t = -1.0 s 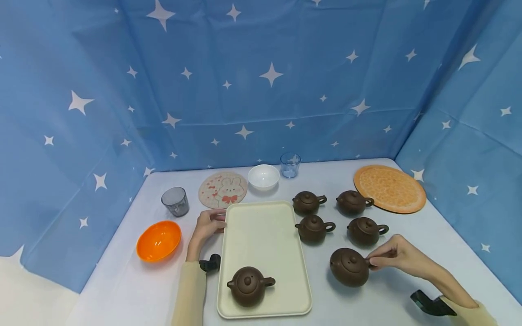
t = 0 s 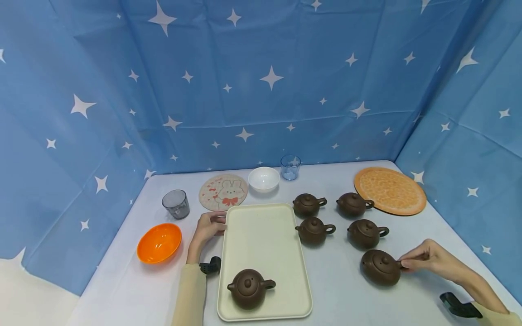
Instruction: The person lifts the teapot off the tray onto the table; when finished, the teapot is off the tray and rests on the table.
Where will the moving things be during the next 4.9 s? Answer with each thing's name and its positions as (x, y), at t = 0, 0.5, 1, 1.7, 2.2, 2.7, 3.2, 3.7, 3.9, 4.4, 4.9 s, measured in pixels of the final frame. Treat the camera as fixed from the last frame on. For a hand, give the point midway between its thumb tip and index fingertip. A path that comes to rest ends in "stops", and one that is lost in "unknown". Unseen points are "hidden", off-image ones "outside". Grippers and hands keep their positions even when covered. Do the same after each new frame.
round brown clay teapot: (248, 288) (248, 288) (248, 288) (248, 288) (248, 288) (248, 288) (249, 289) (248, 288) (249, 289) (252, 290) (279, 270)
right hand: (406, 265) (406, 265) (404, 261) (334, 254) (288, 277) (275, 284) (268, 286) (268, 287) (268, 286) (271, 283) (300, 266)

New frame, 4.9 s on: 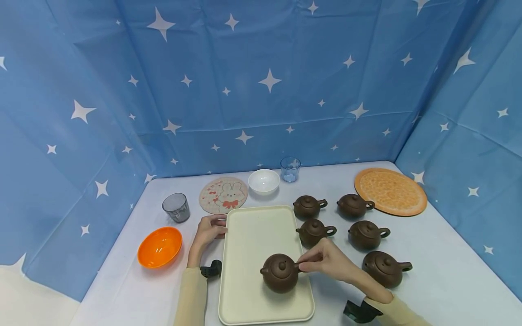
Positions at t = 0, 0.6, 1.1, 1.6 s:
round brown clay teapot: (280, 273) (317, 270) (324, 271) (325, 272)
right hand: (301, 268) (338, 265) (344, 267) (345, 268)

